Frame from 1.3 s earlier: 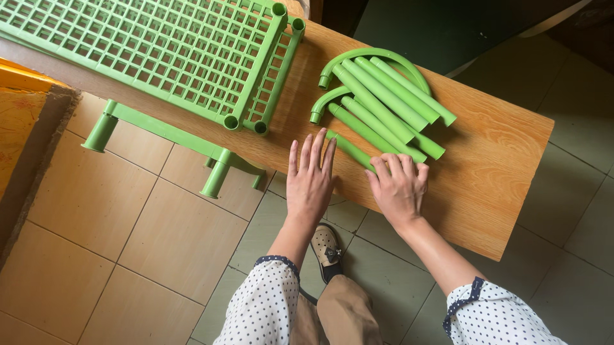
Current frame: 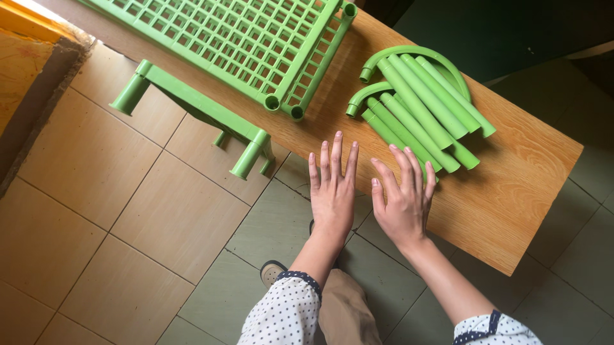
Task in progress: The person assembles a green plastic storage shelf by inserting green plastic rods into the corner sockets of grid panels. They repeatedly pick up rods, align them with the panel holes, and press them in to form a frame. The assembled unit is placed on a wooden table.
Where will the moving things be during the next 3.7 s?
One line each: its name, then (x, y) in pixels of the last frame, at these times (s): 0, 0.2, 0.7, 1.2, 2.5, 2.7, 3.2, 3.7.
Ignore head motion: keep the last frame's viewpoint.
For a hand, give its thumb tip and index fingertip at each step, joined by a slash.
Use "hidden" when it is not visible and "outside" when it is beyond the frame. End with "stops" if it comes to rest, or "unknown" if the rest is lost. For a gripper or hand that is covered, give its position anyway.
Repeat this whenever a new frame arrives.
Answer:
left hand: (343, 186)/(353, 141) (322, 193)/(332, 149) (303, 215)/(283, 163) unknown
right hand: (376, 182)/(375, 162) (364, 194)/(365, 171) (319, 200)/(319, 162) unknown

